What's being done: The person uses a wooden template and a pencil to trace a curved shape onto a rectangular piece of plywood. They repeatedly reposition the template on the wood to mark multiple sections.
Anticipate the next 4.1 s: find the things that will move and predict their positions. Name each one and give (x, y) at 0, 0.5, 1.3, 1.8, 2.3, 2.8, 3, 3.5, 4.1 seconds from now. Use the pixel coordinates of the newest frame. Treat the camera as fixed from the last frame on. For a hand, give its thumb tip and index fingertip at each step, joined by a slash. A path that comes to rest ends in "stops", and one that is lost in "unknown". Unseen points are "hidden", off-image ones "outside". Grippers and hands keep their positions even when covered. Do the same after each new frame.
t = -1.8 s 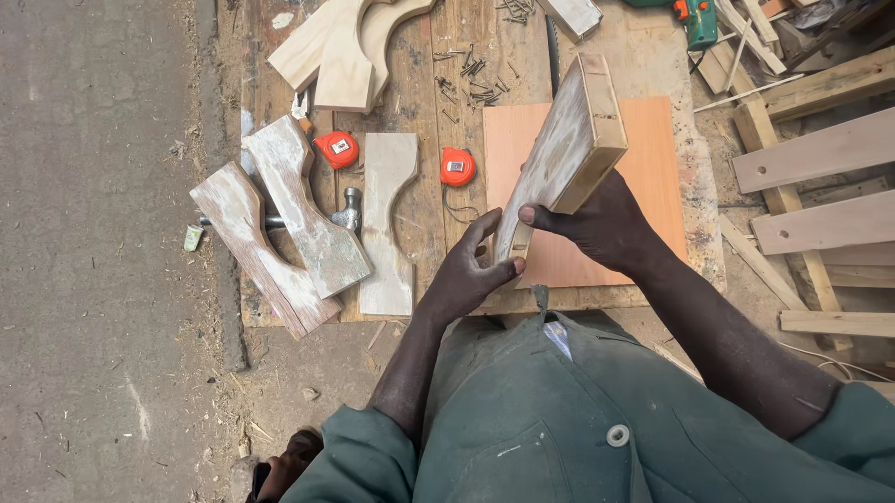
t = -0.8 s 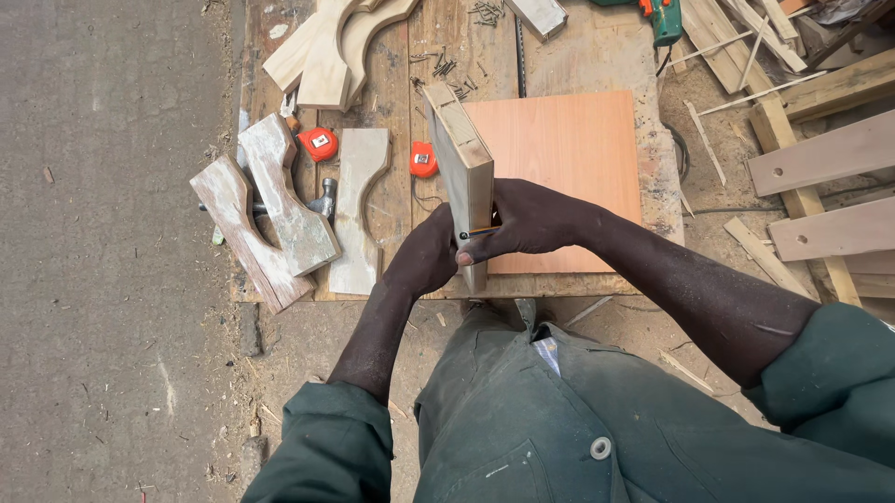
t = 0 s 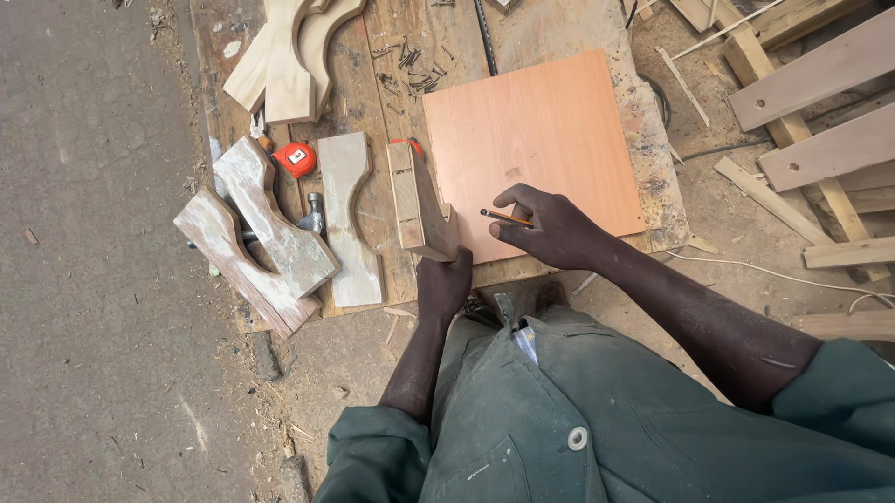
curved wooden template with worn white paint: (421, 207) (394, 212) (395, 210) (399, 214) (408, 213) (413, 218) stops
orange and blue pencil: (506, 218) (525, 204) (513, 206) (497, 207) (500, 249) (491, 219) (481, 182) (496, 183) (468, 173)
left hand: (461, 254)/(454, 241) (479, 239)/(451, 229) (465, 236)/(445, 227) (461, 240)/(444, 229) (461, 235)/(437, 216) (458, 242)/(439, 227) (459, 237)/(441, 223) (463, 234)/(451, 227) (459, 228)/(455, 233)
right hand: (496, 226)/(499, 207) (524, 218)/(521, 234) (516, 219)/(519, 236) (495, 205)/(484, 198) (485, 243)/(476, 245) (483, 230)/(476, 230) (471, 185)/(467, 183) (481, 190)/(478, 191) (457, 181)/(457, 190)

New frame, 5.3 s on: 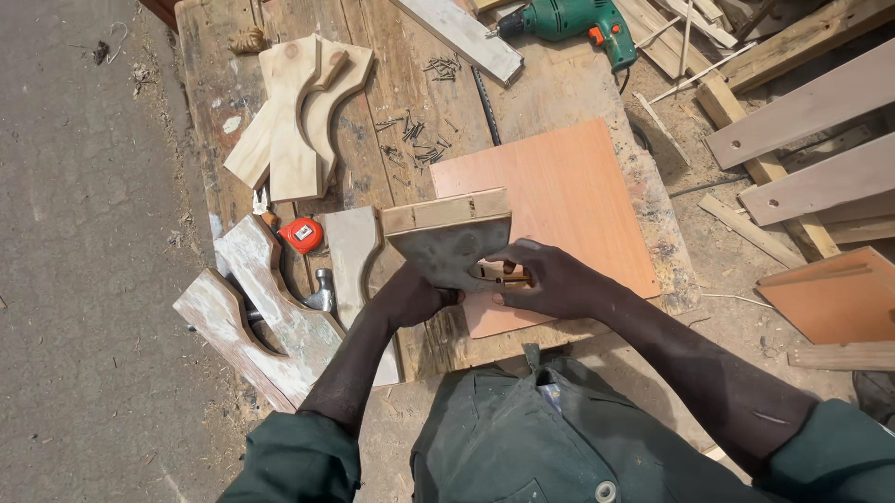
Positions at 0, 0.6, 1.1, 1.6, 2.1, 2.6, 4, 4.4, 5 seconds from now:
curved wooden template with worn white paint: (450, 242) (499, 138) (470, 178) (471, 178) (440, 177) (432, 174) (412, 188) stops
orange and blue pencil: (506, 279) (452, 202) (430, 224) (439, 239) (460, 237) (458, 227) (472, 188) (467, 180) (477, 221)
left hand: (463, 291)/(459, 253) (426, 188)/(436, 176) (422, 222)/(423, 176) (434, 230)/(430, 181) (444, 233)/(428, 189) (437, 229)/(420, 194) (441, 239)/(447, 208) stops
right hand: (496, 295)/(487, 258) (432, 204)/(458, 222) (414, 224)/(440, 224) (422, 237)/(440, 226) (456, 246)/(461, 249) (445, 238)/(442, 245) (457, 195)/(470, 211) (450, 192)/(460, 200) (453, 209)/(463, 224)

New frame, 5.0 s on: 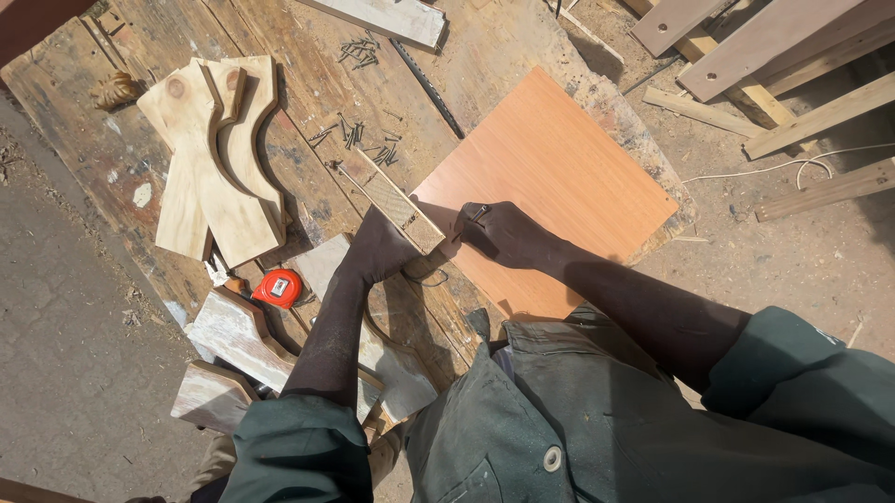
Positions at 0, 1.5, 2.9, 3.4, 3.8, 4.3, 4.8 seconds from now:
curved wooden template with worn white paint: (390, 203) (431, 129) outside (495, 9) outside outside outside
orange and blue pencil: (471, 224) (637, 130) (625, 66) (618, 78) (662, 84) (622, 105) (619, 110)
orange plywood panel: (543, 198) (547, 202) (582, 190) stops
left hand: (442, 253)/(425, 212) (482, 167)/(465, 158) (627, 52)/(586, 33) (567, 84)/(541, 60) (586, 70)/(557, 38) (601, 62)/(558, 35) (601, 60)/(557, 35)
right hand: (443, 221)/(456, 230) (622, 134)/(620, 114) (600, 80)/(608, 52) (598, 81)/(605, 55) (648, 64)/(637, 69) (613, 88)/(607, 85) (607, 101)/(604, 92)

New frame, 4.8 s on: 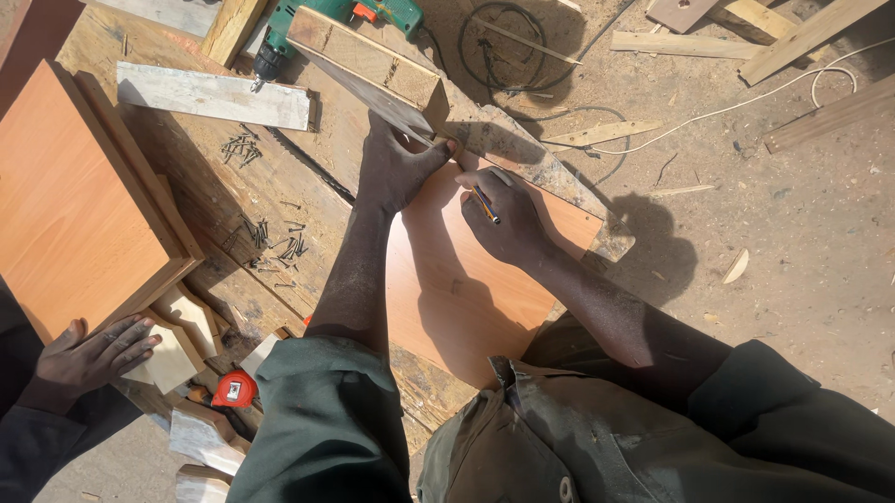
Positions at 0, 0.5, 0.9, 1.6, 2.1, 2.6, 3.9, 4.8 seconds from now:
curved wooden template with worn white paint: (372, 80) (373, 78) (378, 77) (381, 81) (391, 75) (400, 78) (405, 79) (610, 217)
orange and blue pencil: (480, 198) (444, 178) (449, 180) (452, 204) (500, 185) (495, 169) (537, 126) (638, 193)
left hand: (449, 146)/(402, 122) (448, 149)/(401, 121) (452, 146)/(404, 119) (450, 147)/(403, 122) (449, 147)/(401, 120) (450, 145)/(400, 124) (447, 147)/(400, 124) (597, 229)/(602, 201)
right hand: (464, 193)/(460, 182) (437, 208)/(448, 208) (416, 177)/(425, 173) (440, 214)/(447, 205) (480, 175)/(472, 167) (474, 168)/(469, 179) (499, 114)/(497, 132) (597, 251)/(616, 247)

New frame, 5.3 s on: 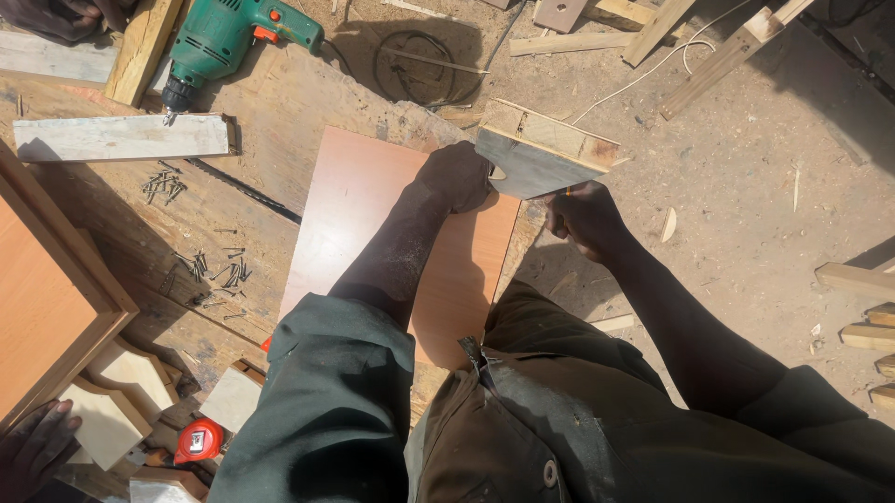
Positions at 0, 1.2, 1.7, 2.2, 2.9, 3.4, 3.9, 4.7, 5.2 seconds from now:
orange and blue pencil: (565, 193) (541, 197) (538, 191) (574, 219) (506, 200) (515, 219) (527, 217) (553, 214) (574, 67)
left hand: (490, 190)/(476, 183) (491, 188)/(489, 167) (497, 189)/(501, 165) (494, 189)/(490, 174) (488, 184)/(478, 179) (495, 184)/(487, 177) (496, 191)/(482, 179) (487, 188)/(479, 175) (483, 182)/(491, 172)
right hand: (544, 213)/(547, 220) (532, 207)/(533, 197) (528, 207)/(533, 195) (558, 218)/(555, 233) (506, 220)/(505, 209) (500, 212)/(498, 195) (510, 210)/(512, 206) (537, 218)/(545, 225) (554, 83)/(517, 74)

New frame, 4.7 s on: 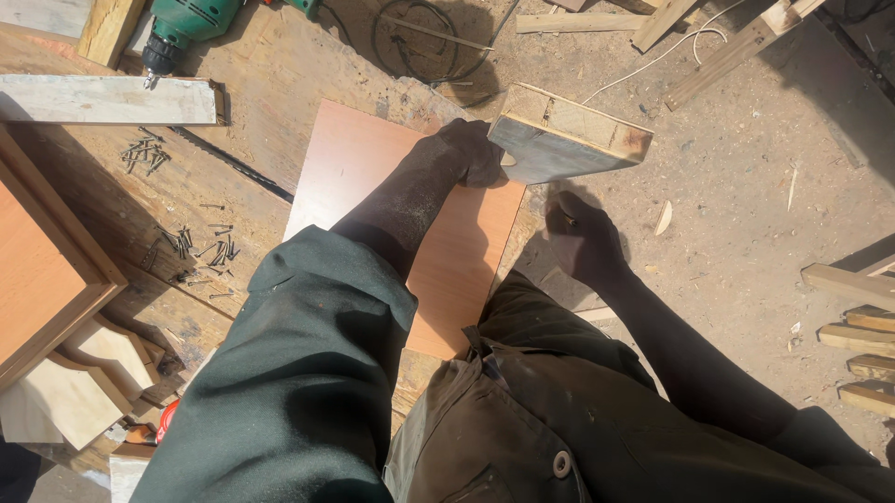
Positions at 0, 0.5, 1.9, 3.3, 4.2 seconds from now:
curved wooden template with worn white paint: (566, 137) (570, 135) (581, 133) (579, 133) (354, 333)
orange and blue pencil: (565, 215) (627, 76) (524, 25) (461, 64) (370, 290)
left hand: (494, 180)/(486, 166) (490, 174)/(499, 163) (536, 181)/(506, 164) (545, 190)/(506, 161) (314, 357)/(323, 375)
right hand: (548, 218)/(555, 226) (606, 95)/(556, 76) (567, 10)/(526, 17) (439, 73)/(449, 91) (343, 322)/(362, 318)

